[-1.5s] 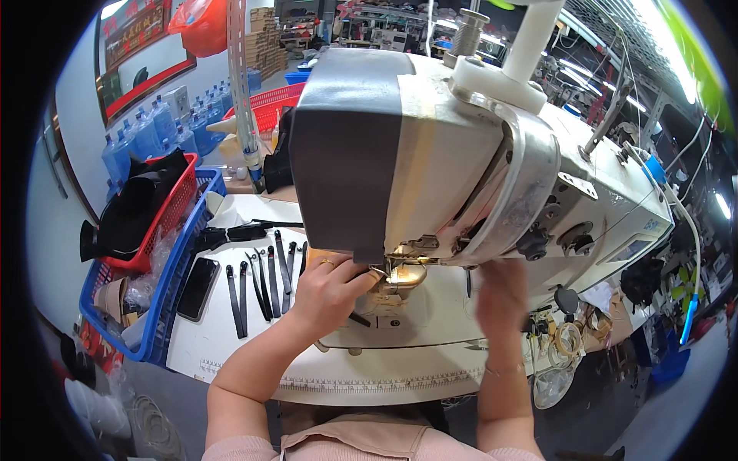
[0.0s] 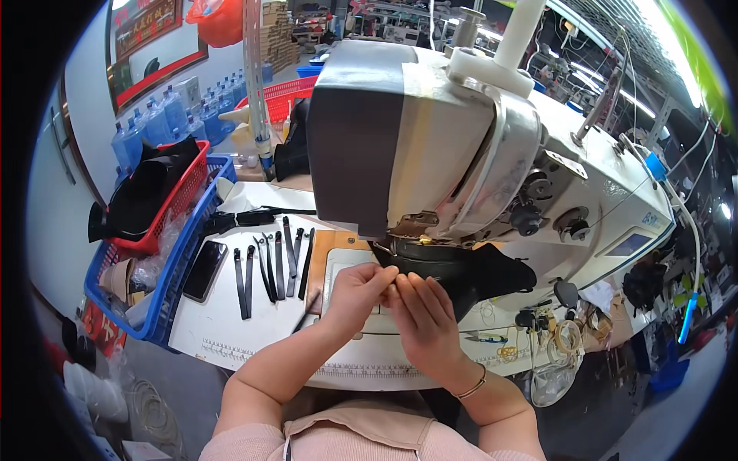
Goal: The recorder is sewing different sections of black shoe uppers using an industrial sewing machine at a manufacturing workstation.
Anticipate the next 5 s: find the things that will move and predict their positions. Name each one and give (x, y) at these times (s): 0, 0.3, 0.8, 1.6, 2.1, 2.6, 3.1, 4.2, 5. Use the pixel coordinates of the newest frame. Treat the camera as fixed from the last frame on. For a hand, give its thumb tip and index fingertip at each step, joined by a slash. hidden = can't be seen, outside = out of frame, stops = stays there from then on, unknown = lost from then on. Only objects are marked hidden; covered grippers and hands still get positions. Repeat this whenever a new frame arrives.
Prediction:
black shoe upper: (461, 277) (437, 281) (439, 284) (449, 284) (448, 284) (443, 292) (435, 301) (409, 311) (407, 311)
left hand: (391, 269)/(394, 284) (380, 261)/(378, 275) (383, 265)/(377, 279) (389, 262)/(385, 264) (388, 262)/(383, 264) (386, 259)/(384, 258) (384, 260)/(382, 257) (384, 265)/(385, 249) (383, 258)/(383, 243)
right hand: (403, 312)/(398, 290) (466, 298)/(494, 272) (466, 302)/(492, 279) (560, 292)/(568, 287) (549, 297)/(560, 284) (508, 319)/(498, 304) (500, 338)/(489, 327) (447, 364)/(427, 346) (440, 370)/(427, 349)

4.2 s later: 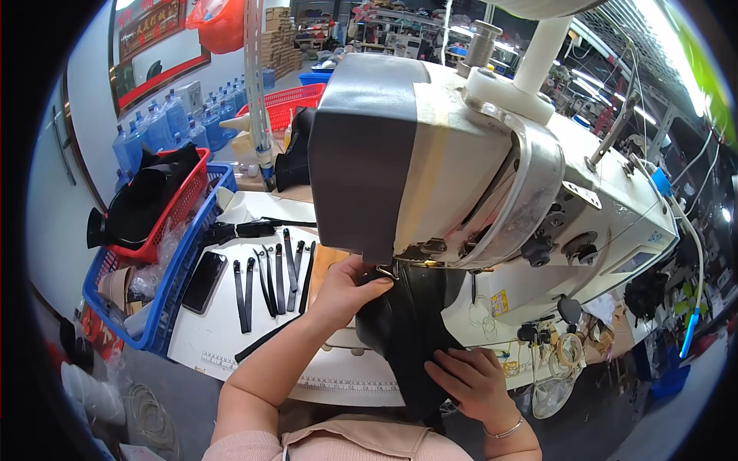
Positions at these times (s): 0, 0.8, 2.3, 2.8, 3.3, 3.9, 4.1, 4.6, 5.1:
black shoe upper: (413, 328) (411, 329) (421, 327) (449, 314) (451, 299) stops
left hand: (387, 282)/(389, 266) (386, 275)/(387, 259) (378, 258)/(381, 252) (387, 267)/(387, 260) (382, 267)/(384, 258) (386, 275)/(384, 265) stops
right hand: (449, 381)/(430, 364) (443, 387)/(430, 367) (475, 366)/(493, 334) (493, 319)/(489, 305) (488, 287)/(489, 276) (524, 291)/(521, 277) (584, 318)/(589, 311) (560, 321)/(568, 305) (562, 321)/(571, 304)

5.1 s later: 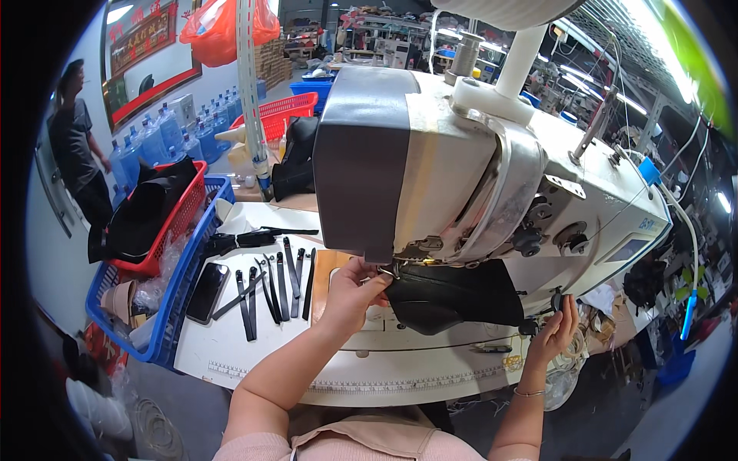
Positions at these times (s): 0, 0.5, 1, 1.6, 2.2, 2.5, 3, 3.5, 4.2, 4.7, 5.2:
black shoe upper: (453, 295) (450, 294) (445, 307) (437, 321) (421, 327) (414, 332) (414, 330) (417, 329) (412, 331) (363, 369) (346, 382)
thread snips: (492, 348) (492, 348) (492, 348) (492, 348) (492, 348) (492, 348) (492, 348) (492, 348) (483, 353) (402, 360) (375, 356)
left hand: (387, 277)/(382, 269) (385, 273)/(381, 265) (380, 274)/(379, 263) (393, 287)/(387, 269) (392, 284)/(390, 264) (386, 279)/(385, 263) (382, 275)/(385, 253) (384, 273)/(386, 253) (383, 266)/(383, 258) (353, 332)/(364, 322) (345, 346)/(355, 332)
right hand: (561, 313)/(568, 296) (513, 311)/(523, 291) (495, 345)/(502, 333) (471, 417)/(464, 397) (470, 365)/(451, 349) (455, 376)/(440, 361) (455, 372)/(440, 356) (552, 313)/(562, 301) (487, 361)/(487, 350) (404, 367)/(405, 343) (378, 364)/(383, 342)

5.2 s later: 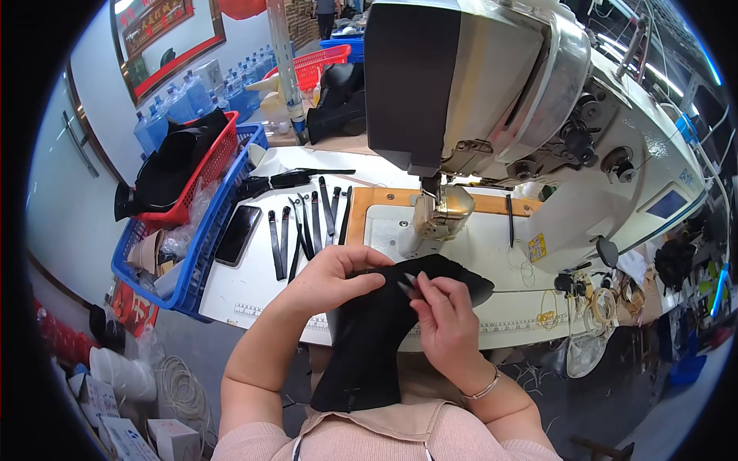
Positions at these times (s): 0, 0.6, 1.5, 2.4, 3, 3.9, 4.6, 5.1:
black shoe upper: (378, 320) (376, 319) (375, 318) (374, 319) (374, 315) (398, 293) stops
thread snips: (413, 288) (397, 295) (405, 295) (406, 292) (404, 301) (415, 349) (439, 358) (440, 359)
left hand: (380, 279)/(392, 266) (378, 278)/(389, 264) (373, 276)/(387, 263) (374, 277)/(387, 265) (364, 274)/(375, 261) (377, 362)/(382, 370) (392, 364)/(397, 368) (393, 361)/(397, 366)
right hand: (414, 301)/(421, 275) (405, 307)/(408, 284) (410, 306)/(414, 286) (406, 306)/(413, 286) (410, 310)/(412, 292) (422, 361)/(415, 338) (445, 368)/(444, 352) (438, 367)/(439, 352)

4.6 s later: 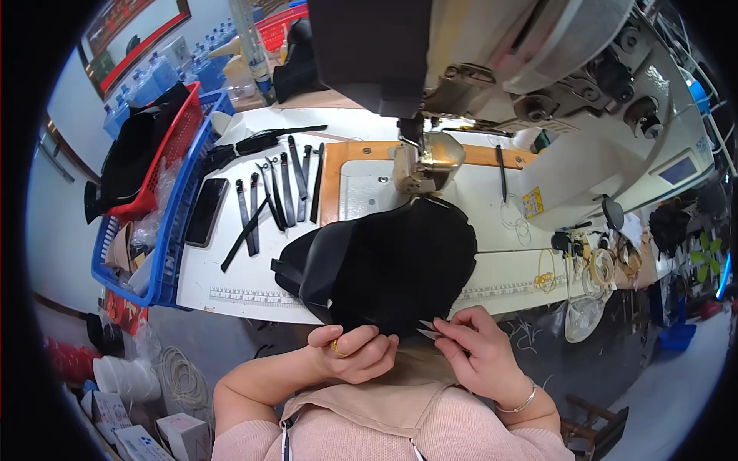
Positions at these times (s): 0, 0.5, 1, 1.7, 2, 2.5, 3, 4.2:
black shoe upper: (381, 265) (382, 265) (381, 265) (380, 260) (374, 265) (369, 274) (322, 300) (366, 255)
thread snips: (434, 332) (434, 333) (434, 333) (425, 324) (431, 318) (425, 307) (448, 333) (501, 273)
left hand: (382, 342)/(388, 346) (383, 339)/(388, 343) (388, 342)/(392, 345) (392, 339)/(397, 342) (399, 342)/(404, 342) (411, 359)/(416, 359) (281, 354)/(248, 294) (335, 281)/(328, 252)
right hand: (441, 342)/(438, 324) (433, 341)/(433, 324) (429, 340)/(431, 323) (421, 331)/(425, 315) (429, 322)/(430, 312) (386, 321)/(398, 283) (401, 331)/(419, 283) (481, 257)/(487, 242)

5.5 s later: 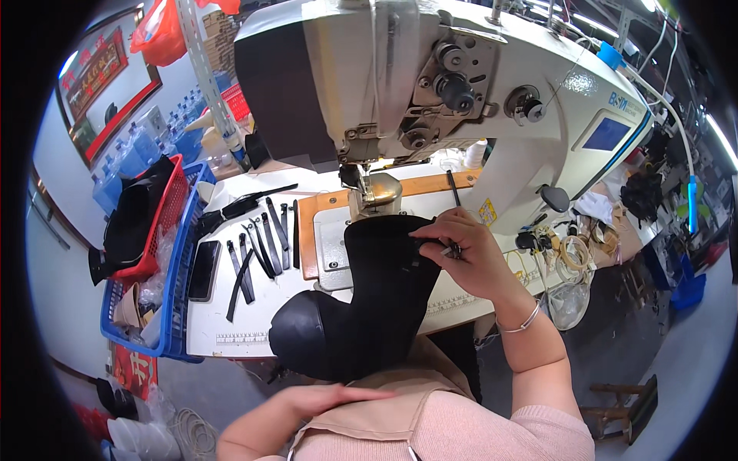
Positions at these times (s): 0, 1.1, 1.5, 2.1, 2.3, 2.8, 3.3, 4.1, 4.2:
black shoe upper: (369, 294) (371, 313) (387, 309) (372, 337) (384, 307) (355, 302) stops
thread snips: (447, 248) (463, 273) (436, 257) (442, 287) (452, 289) (402, 343) (259, 201) (243, 230) (245, 217)
bundle of black straps: (228, 211) (228, 211) (228, 211) (228, 211) (228, 211) (234, 203) (237, 190) (230, 299) (236, 308)
left hand: (356, 378)/(395, 387) (439, 318)/(426, 326) (369, 300)/(360, 263) (412, 294)/(410, 279) (271, 213)/(267, 201) (223, 214)/(221, 213) (234, 218)/(235, 212) (240, 314)/(244, 309) (243, 332)/(249, 324)
right hand: (427, 256)/(417, 234) (441, 263)/(447, 264) (410, 258)/(413, 250) (421, 294)/(432, 293) (429, 285)/(441, 289) (372, 328)/(366, 322) (230, 206)/(236, 199) (245, 230)/(251, 234) (246, 218)/(251, 221)

